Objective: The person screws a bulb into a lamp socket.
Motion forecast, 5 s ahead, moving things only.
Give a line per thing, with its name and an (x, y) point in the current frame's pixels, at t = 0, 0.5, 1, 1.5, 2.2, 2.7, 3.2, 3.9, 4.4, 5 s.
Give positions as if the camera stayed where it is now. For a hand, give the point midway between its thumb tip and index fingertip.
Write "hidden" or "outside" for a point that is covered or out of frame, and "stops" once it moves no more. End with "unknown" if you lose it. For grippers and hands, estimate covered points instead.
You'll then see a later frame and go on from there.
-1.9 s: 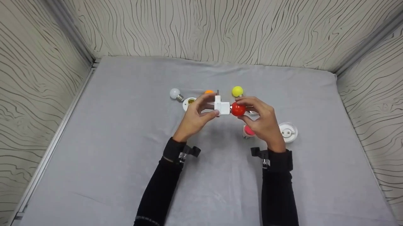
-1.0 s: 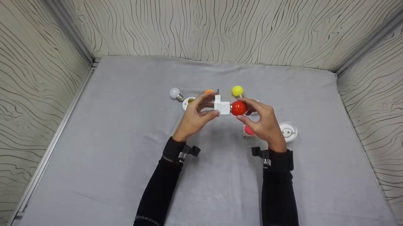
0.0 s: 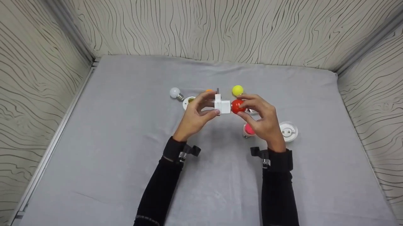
red light bulb: (238, 107) (238, 107) (238, 107) (238, 107) (238, 108) (238, 107) (239, 107) (242, 112) (238, 120) (235, 125)
square white plug-in socket: (223, 106) (222, 106) (222, 107) (223, 107) (223, 107) (223, 107) (223, 106) (228, 113) (230, 124) (232, 131)
left hand: (223, 107) (222, 107) (223, 107) (223, 108) (223, 108) (223, 108) (224, 108) (228, 117) (232, 130) (233, 135)
right hand: (244, 116) (243, 115) (243, 114) (243, 114) (242, 114) (242, 114) (244, 113) (246, 117) (243, 125) (240, 129)

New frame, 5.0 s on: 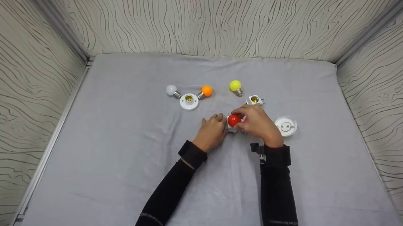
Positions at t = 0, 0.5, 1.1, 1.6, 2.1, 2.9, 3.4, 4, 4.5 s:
round white lamp socket: (286, 126) (286, 126) (286, 126) (286, 126) (286, 126) (281, 124) (279, 122) (280, 114) (276, 101)
left hand: (232, 131) (231, 131) (226, 125) (211, 109) (187, 97) (180, 100) (174, 99) (174, 99) (179, 90)
right hand: (239, 125) (239, 124) (238, 125) (256, 114) (280, 127) (283, 133) (282, 128) (280, 120) (276, 101)

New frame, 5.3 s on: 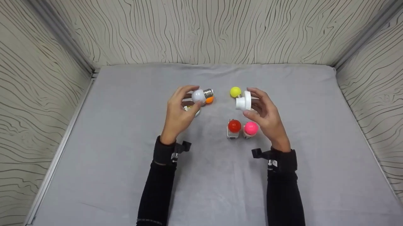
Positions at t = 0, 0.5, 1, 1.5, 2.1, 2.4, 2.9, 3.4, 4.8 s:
white light bulb: (200, 96) (214, 101) (217, 104) stops
round white lamp socket: (245, 102) (241, 103) (237, 104) (236, 104) stops
left hand: (206, 100) (219, 106) (224, 108) stops
right hand: (251, 106) (249, 107) (244, 109) (243, 109) (242, 112) stops

